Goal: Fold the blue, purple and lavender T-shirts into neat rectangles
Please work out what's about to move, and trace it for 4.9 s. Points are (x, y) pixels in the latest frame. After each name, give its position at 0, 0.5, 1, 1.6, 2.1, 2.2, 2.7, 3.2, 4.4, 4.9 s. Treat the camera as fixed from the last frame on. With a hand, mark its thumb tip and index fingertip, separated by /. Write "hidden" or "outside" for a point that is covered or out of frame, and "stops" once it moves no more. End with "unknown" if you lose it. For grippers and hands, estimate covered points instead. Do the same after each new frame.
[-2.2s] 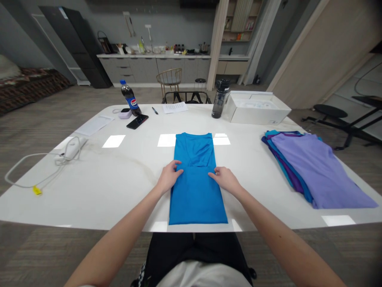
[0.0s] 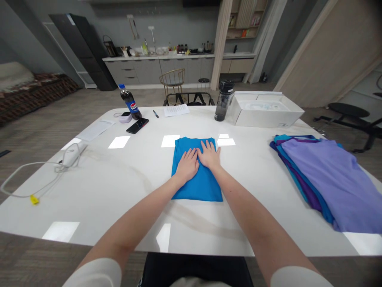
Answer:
bright blue T-shirt: (198, 171) (198, 171) (198, 171) (198, 171) (199, 184) (201, 197) (201, 196) (199, 195) (381, 168) (329, 173)
left hand: (198, 159)/(199, 151) (196, 169)/(198, 159) (200, 182)/(201, 170) (183, 202)/(187, 189) (171, 211)/(176, 207) (169, 226)/(175, 221) (182, 193)/(181, 188) unknown
right hand: (198, 147)/(202, 141) (195, 166)/(194, 156) (199, 186)/(202, 171) (213, 208)/(210, 193) (225, 220)/(221, 219) (231, 239)/(227, 238) (225, 192)/(228, 182) (218, 159)/(220, 160) outside (361, 160)/(364, 160)

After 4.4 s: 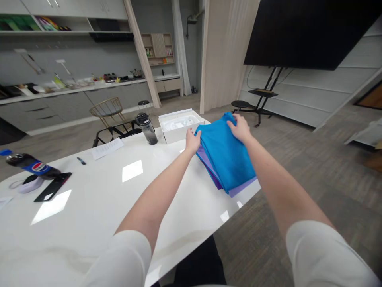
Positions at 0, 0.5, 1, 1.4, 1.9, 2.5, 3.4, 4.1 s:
bright blue T-shirt: (227, 153) (223, 159) (222, 160) (187, 180) (89, 236) outside outside (154, 214)
stack of folded T-shirts with lavender top: (230, 183) (230, 183) (224, 172) (186, 192) (79, 257) outside outside outside
left hand: (200, 133)/(193, 131) (209, 163)/(199, 160) (212, 166)/(202, 159) (172, 183)/(167, 176) (64, 246)/(64, 234) outside outside (141, 202)/(138, 194)
right hand: (227, 123)/(232, 119) (230, 147)/(234, 144) (227, 155)/(228, 153) (193, 175)/(195, 170) (96, 230)/(105, 221) outside/(3, 262) (88, 228)/(95, 223) (160, 206)/(160, 203)

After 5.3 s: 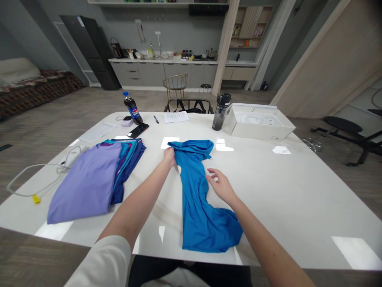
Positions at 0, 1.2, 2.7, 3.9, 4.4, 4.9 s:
bright blue T-shirt: hidden (196, 196) (198, 189) (194, 185) (198, 184) (198, 184)
right hand: (207, 176)/(206, 171) (186, 156)/(186, 157) (223, 162)/(219, 158) (203, 145)/(207, 140) (203, 142)/(208, 137) (205, 150)/(206, 148)

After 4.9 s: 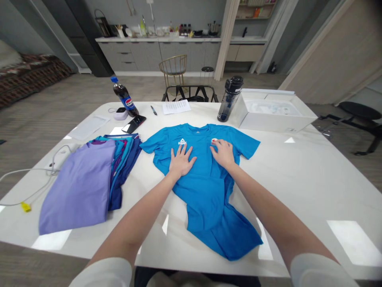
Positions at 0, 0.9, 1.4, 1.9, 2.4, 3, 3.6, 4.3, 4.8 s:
bright blue T-shirt: (204, 183) (202, 170) (195, 176) (199, 181) (202, 185) (202, 185) (202, 185) (207, 180) (209, 178)
left hand: (196, 157)/(193, 147) (186, 213)/(193, 213) (150, 250)/(151, 245) (180, 246)/(181, 235) (190, 178)/(188, 168) (184, 138)/(180, 133) (200, 134)/(195, 129) (222, 126)/(223, 123) (220, 125)/(222, 125)
right hand: (212, 147)/(212, 144) (215, 216)/(212, 211) (249, 245)/(244, 236) (250, 251)/(251, 244) (230, 187)/(232, 184) (213, 140)/(216, 134) (243, 141)/(245, 137) (262, 140)/(263, 143) (261, 138)/(260, 142)

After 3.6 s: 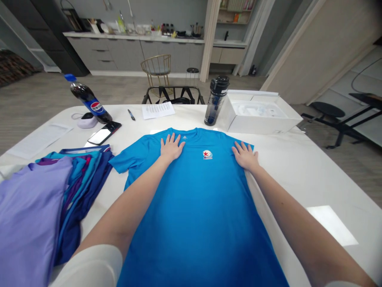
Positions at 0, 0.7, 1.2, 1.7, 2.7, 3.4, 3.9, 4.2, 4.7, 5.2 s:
bright blue T-shirt: (194, 195) (196, 192) (199, 190) (180, 197) (169, 193) (175, 213) (169, 219) (173, 227) (165, 233) (163, 235)
left hand: (185, 142)/(180, 135) (210, 131)/(211, 128) (208, 129)/(209, 130) (179, 127)/(180, 130) (163, 131)/(160, 126) (176, 156)/(175, 147) (188, 199)/(192, 195) (195, 205)/(197, 200) (163, 244)/(173, 231) outside
right hand: (233, 147)/(234, 142) (252, 145)/(253, 147) (251, 143)/(250, 148) (176, 135)/(176, 140) (196, 124)/(197, 125) (196, 180)/(198, 176) (232, 273)/(239, 263) outside outside outside

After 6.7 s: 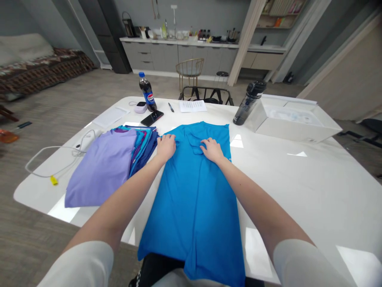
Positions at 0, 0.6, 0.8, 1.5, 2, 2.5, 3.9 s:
bright blue T-shirt: (196, 187) (193, 173) (194, 171) (204, 174) (208, 168) (208, 179) (212, 194)
left hand: (175, 142)/(175, 139) (168, 138)/(164, 137) (167, 138)/(163, 139) (203, 130)/(205, 127) (199, 120)/(199, 122) (208, 138)/(210, 136) (172, 228)/(169, 227)
right hand: (201, 146)/(201, 142) (185, 127)/(183, 125) (185, 124)/(185, 124) (218, 139)/(221, 142) (225, 133)/(226, 135) (226, 137)/(227, 134) (190, 201)/(187, 199)

